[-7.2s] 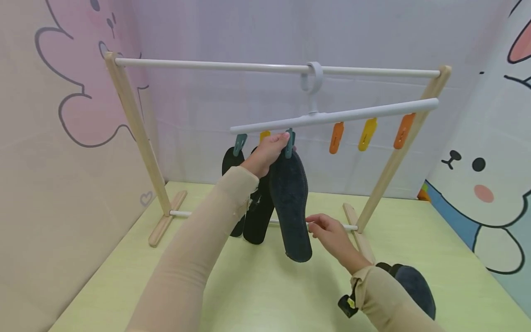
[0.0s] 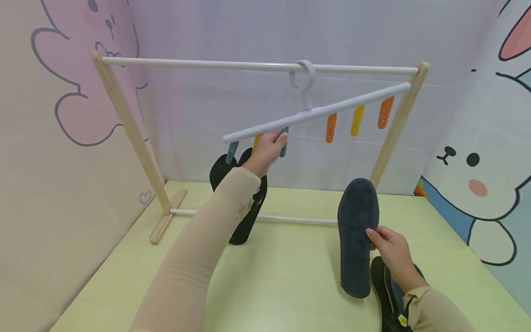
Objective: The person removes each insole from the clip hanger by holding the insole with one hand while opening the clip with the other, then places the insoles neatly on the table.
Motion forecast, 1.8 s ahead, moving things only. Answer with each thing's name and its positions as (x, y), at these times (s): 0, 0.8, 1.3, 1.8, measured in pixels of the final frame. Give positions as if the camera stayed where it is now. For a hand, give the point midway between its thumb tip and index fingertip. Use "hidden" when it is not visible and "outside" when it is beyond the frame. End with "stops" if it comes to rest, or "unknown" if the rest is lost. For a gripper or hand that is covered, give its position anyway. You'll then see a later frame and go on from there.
dark blue insole: hidden (368, 243) (377, 246) (385, 250)

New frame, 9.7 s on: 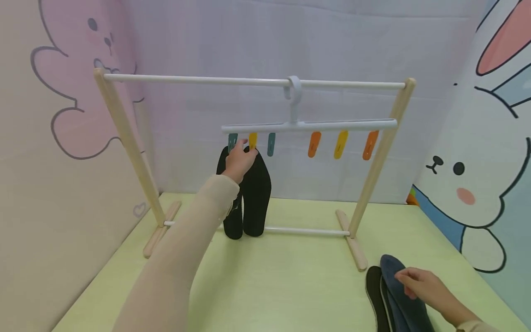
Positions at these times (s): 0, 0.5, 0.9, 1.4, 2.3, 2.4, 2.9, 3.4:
white clip hanger with colored clips: (295, 127) (295, 127) (304, 127) (303, 129) (304, 128) stops
left hand: (251, 144) (258, 150) (257, 149) (256, 144) (262, 148) (262, 149) (265, 151) (268, 154)
right hand: (394, 277) (390, 273) (383, 272) (365, 271) (352, 260) (348, 259) (331, 254) (318, 244)

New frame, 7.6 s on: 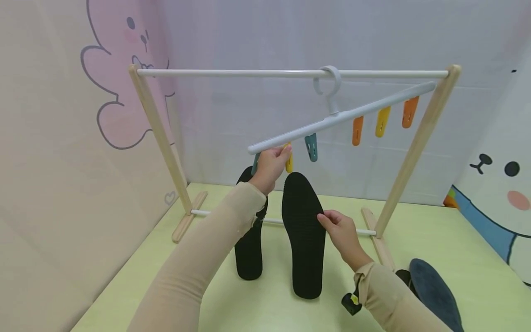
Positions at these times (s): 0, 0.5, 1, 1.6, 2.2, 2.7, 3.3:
white clip hanger with colored clips: (334, 119) (336, 118) (336, 118) (337, 118) (338, 117) (346, 117) (345, 118)
black insole: (304, 234) (325, 237) (355, 244) (363, 249) (379, 263) (388, 272) (404, 283)
left hand: (291, 151) (293, 155) (295, 149) (296, 152) (297, 153) (303, 152) (303, 151)
right hand: (316, 216) (338, 220) (370, 227) (377, 230) (395, 241) (406, 249) (423, 262)

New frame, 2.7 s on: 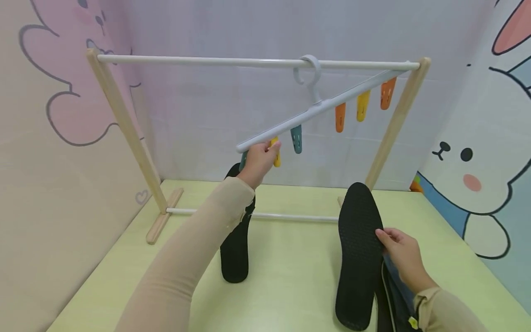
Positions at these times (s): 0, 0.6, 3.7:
black insole: (360, 255) (375, 264) hidden
left hand: (278, 144) (278, 143) (269, 137)
right hand: (376, 233) (391, 244) unknown

